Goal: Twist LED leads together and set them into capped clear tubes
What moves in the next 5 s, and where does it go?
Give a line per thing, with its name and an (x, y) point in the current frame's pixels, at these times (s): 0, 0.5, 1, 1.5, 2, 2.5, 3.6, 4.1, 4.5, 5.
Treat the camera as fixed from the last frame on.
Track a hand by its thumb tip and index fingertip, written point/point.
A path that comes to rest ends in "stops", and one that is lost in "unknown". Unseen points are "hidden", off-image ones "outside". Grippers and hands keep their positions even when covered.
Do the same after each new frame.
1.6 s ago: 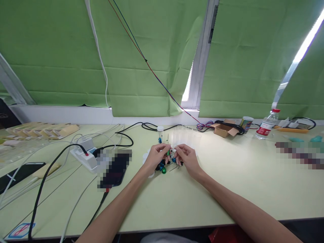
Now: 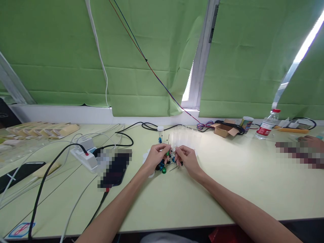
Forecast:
right hand: (176, 147)/(176, 155) (177, 147)/(176, 156) (176, 147)/(175, 157) (177, 147)/(175, 148) (177, 148)/(175, 149) (177, 147)/(177, 151) (180, 145)/(184, 155) (179, 145)/(184, 154) (178, 147)/(177, 154) (179, 147)/(178, 154)

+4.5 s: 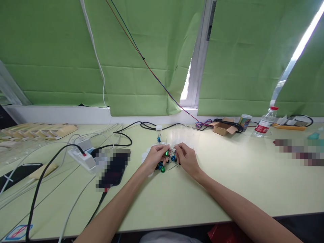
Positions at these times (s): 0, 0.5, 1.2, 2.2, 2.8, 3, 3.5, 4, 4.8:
green LED with wire leads: (167, 154) (165, 153) (165, 152) (164, 150) stops
left hand: (170, 145)/(170, 152) (169, 144)/(169, 150) (169, 144)/(165, 151) (167, 143)/(165, 148) (165, 142)/(160, 143) (166, 142)/(163, 143) (167, 143)/(166, 146) stops
right hand: (177, 147)/(176, 153) (177, 147)/(176, 154) (171, 155)/(170, 157) (168, 161)/(166, 163) (168, 165)/(160, 163) (167, 166)/(160, 164) (168, 167)/(159, 165) (168, 167)/(158, 165) (168, 163)/(164, 161)

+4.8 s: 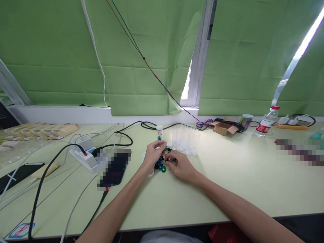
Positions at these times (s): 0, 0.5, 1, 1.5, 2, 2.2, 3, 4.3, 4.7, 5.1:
right hand: (169, 163)/(164, 161) (169, 161)/(165, 158) (169, 158)/(166, 156) (170, 157)/(167, 153) (170, 155)/(168, 152) (170, 155)/(169, 152) (170, 154)/(171, 151) (173, 150)/(174, 149) stops

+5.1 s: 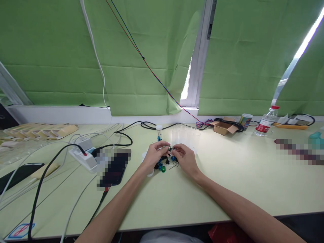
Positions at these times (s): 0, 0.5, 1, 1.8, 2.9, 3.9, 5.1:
right hand: (173, 150)/(173, 149) (174, 148)/(173, 150) (175, 147)/(173, 151) (173, 150)/(172, 148) (176, 146)/(174, 157) (175, 146)/(175, 158) (172, 150)/(172, 149)

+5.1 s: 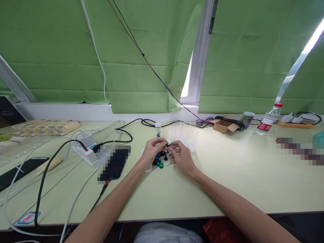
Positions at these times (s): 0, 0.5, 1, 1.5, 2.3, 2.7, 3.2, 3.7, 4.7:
right hand: (169, 147)/(170, 146) (169, 148)/(170, 146) (168, 148)/(169, 149) (168, 149)/(169, 147) (171, 146)/(170, 151) (171, 145)/(170, 150) (169, 147)/(170, 149) (172, 145)/(172, 156) (170, 146)/(169, 151)

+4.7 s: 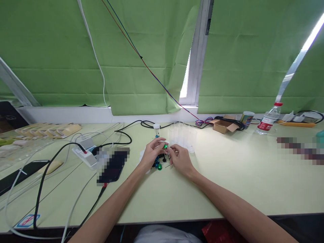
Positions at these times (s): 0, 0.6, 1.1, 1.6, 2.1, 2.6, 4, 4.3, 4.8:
left hand: (166, 143)/(166, 141) (166, 142)/(166, 151) (166, 143)/(166, 154) (168, 144)/(168, 154) (166, 142)/(166, 153) stops

